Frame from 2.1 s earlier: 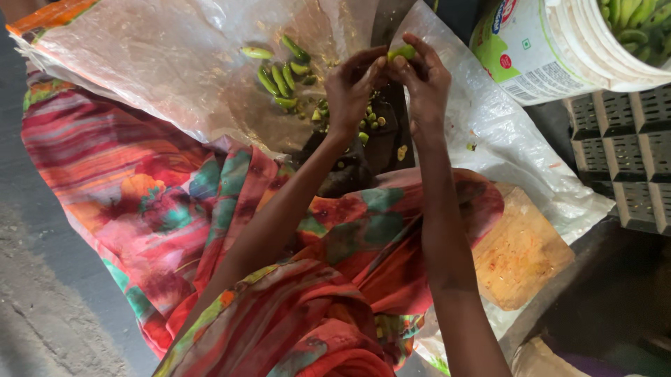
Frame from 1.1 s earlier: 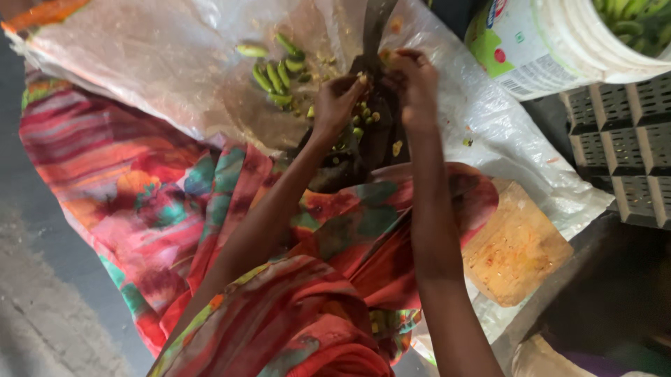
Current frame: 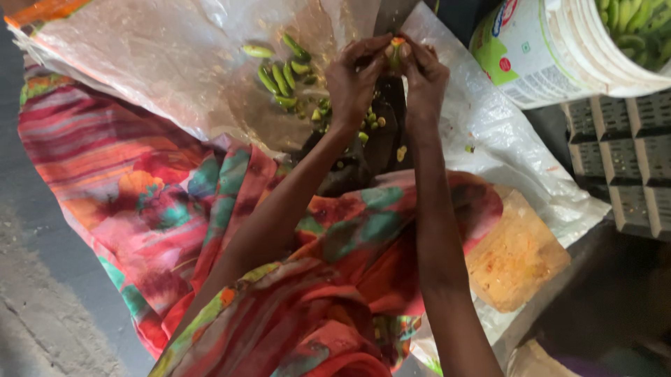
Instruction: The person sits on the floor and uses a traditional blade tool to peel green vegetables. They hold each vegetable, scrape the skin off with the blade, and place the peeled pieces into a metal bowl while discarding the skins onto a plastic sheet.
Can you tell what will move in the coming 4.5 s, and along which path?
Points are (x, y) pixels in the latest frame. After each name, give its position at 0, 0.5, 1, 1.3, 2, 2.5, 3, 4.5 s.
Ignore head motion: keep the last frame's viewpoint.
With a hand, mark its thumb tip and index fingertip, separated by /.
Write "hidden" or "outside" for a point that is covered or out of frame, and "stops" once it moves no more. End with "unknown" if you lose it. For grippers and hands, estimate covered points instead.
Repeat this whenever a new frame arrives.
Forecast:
ivy gourd with orange flesh: (396, 52) (376, 61) (394, 50) (392, 40) (415, 82) (392, 57) (391, 40) hidden
left hand: (383, 54)/(383, 38) (367, 57)/(371, 51) (383, 54)/(386, 44) (379, 45)/(384, 36) (352, 56)/(370, 47) (369, 57)/(370, 41) (383, 46)/(383, 34) (305, 74)/(303, 58)
right hand: (401, 48)/(398, 34) (385, 52)/(378, 48) (391, 59)/(395, 35) (399, 41)/(398, 28) (416, 58)/(404, 63) (393, 63)/(397, 47) (398, 42)/(395, 30) (522, 60)/(516, 48)

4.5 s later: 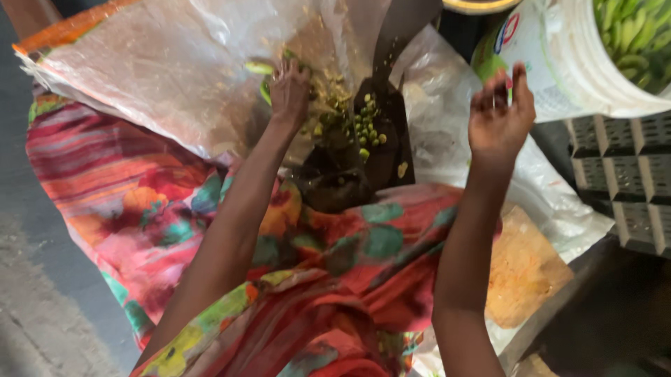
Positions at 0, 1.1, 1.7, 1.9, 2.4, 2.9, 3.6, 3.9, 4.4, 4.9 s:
small green ivy gourd: hidden (403, 67) (387, 80) (396, 71) (385, 75) (377, 66) (389, 76) (388, 76) (393, 65) (394, 63)
left hand: (307, 92)/(305, 77) (373, 75)/(372, 56) (371, 82)/(372, 73) (360, 90)/(363, 84) (380, 82)/(376, 68) (370, 69)/(371, 59) (373, 81)/(374, 64) (381, 80)/(381, 65) (385, 73)/(386, 57) (384, 74)/(385, 59)
right hand: (519, 88)/(512, 76) (402, 74)/(408, 59) (386, 79)/(391, 65) (397, 76)/(398, 64) (402, 75)/(399, 65) (396, 67)/(393, 59) (392, 86)/(398, 77) (390, 84)/(396, 60) (398, 70)/(399, 53) (400, 68)/(399, 52)

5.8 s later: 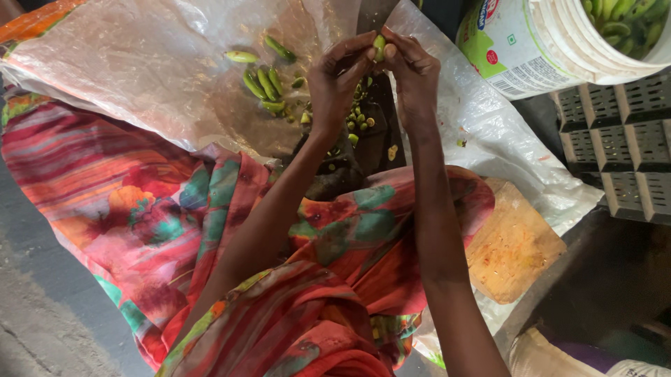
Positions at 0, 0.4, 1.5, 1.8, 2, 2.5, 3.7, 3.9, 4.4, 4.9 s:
small green ivy gourd: (379, 47) (378, 49) (371, 53) (372, 52) (363, 72) (350, 84) (370, 60) (360, 74) (401, 121) hidden
left hand: (371, 54)/(370, 36) (367, 57)/(367, 42) (366, 58)/(365, 49) (360, 57)/(363, 51) (357, 65)/(360, 65) (321, 65)/(343, 49) (361, 56)/(363, 53) (354, 68)/(358, 69) (301, 92)/(304, 89) (271, 96)/(269, 88)
right hand: (388, 49)/(384, 31) (386, 51)/(383, 37) (378, 57)/(378, 41) (382, 53)/(378, 41) (374, 64)/(367, 61) (365, 77)/(366, 73) (380, 57)/(376, 48) (376, 64)/(369, 58) (415, 106)/(409, 102) outside

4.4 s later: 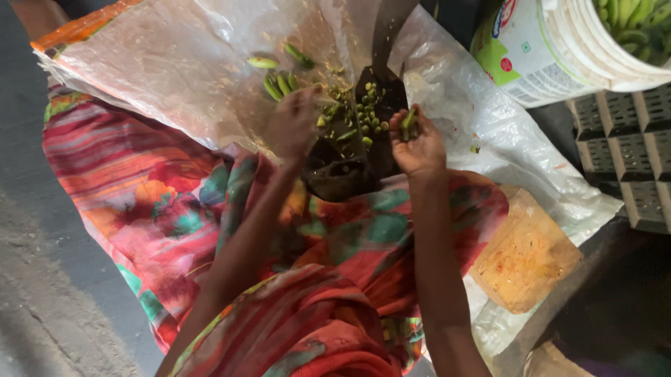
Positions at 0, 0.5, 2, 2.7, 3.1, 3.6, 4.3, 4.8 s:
long green ivy gourd: (298, 55) (298, 55) (383, 92) (385, 56) (370, 64) (372, 57) (369, 73) (373, 66)
left hand: (309, 94)/(312, 91) (281, 98)/(280, 90) (352, 94)/(357, 92) (373, 67)/(372, 48) (354, 69)/(354, 57) (373, 57)/(376, 51) (367, 69)/(369, 67) (378, 63)/(377, 51)
right hand: (422, 109)/(416, 105) outside (399, 92)/(401, 76) (396, 60)/(402, 41) (384, 65)/(389, 52) (396, 56)/(404, 40) (395, 59)/(390, 47) (389, 62)/(386, 39)

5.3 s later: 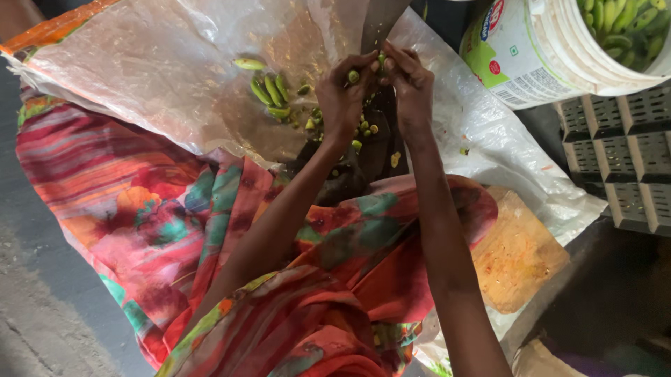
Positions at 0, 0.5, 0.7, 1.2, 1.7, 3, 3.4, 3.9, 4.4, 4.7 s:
long green ivy gourd: (367, 69) (358, 73) (355, 78) (363, 86) (363, 79) (403, 101) (393, 105) (380, 111) (375, 105) (376, 104)
left hand: (374, 67)/(375, 57) (364, 72)/(364, 70) (360, 81)/(356, 81) (365, 81)/(367, 78) (372, 76)/(372, 70) (343, 95)/(353, 85) (358, 105)/(363, 102) (387, 110)/(379, 101) (376, 105)/(374, 97) (362, 95)/(375, 98)
right hand: (387, 65)/(385, 45) (378, 69)/(377, 56) (378, 76)/(372, 74) (381, 87)/(378, 71) (384, 78)/(385, 63) (417, 83)/(403, 81) (409, 88)/(411, 83) (408, 92)/(404, 87) (389, 103)/(391, 95) (392, 100)/(396, 93)

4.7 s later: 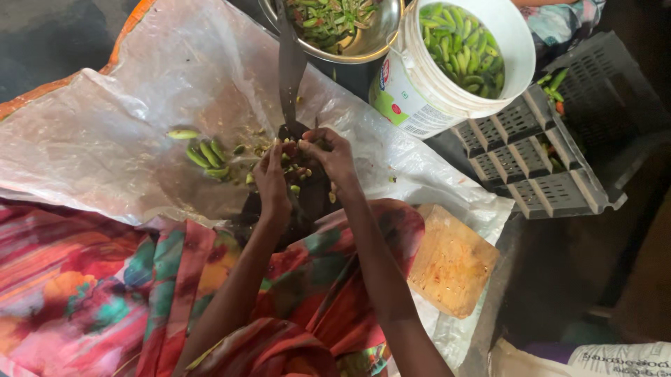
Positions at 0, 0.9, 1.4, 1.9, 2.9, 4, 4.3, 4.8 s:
long green ivy gourd: (290, 150) (289, 131) (300, 151) (258, 196) (283, 169) (299, 135) (290, 134) (292, 135)
left hand: (276, 145)/(289, 145) (288, 133)/(286, 125) (296, 156)/(296, 148) (244, 184)/(255, 174) (263, 171)/(253, 151) (280, 142)/(280, 140) (284, 138)/(283, 133) (287, 138)/(283, 127)
right hand: (304, 144)/(306, 138) (300, 127)/(296, 117) (313, 143)/(305, 142) (396, 96)/(382, 94) (287, 177)/(288, 160) (300, 133)/(303, 126) (299, 135)/(300, 130) (298, 134)/(294, 123)

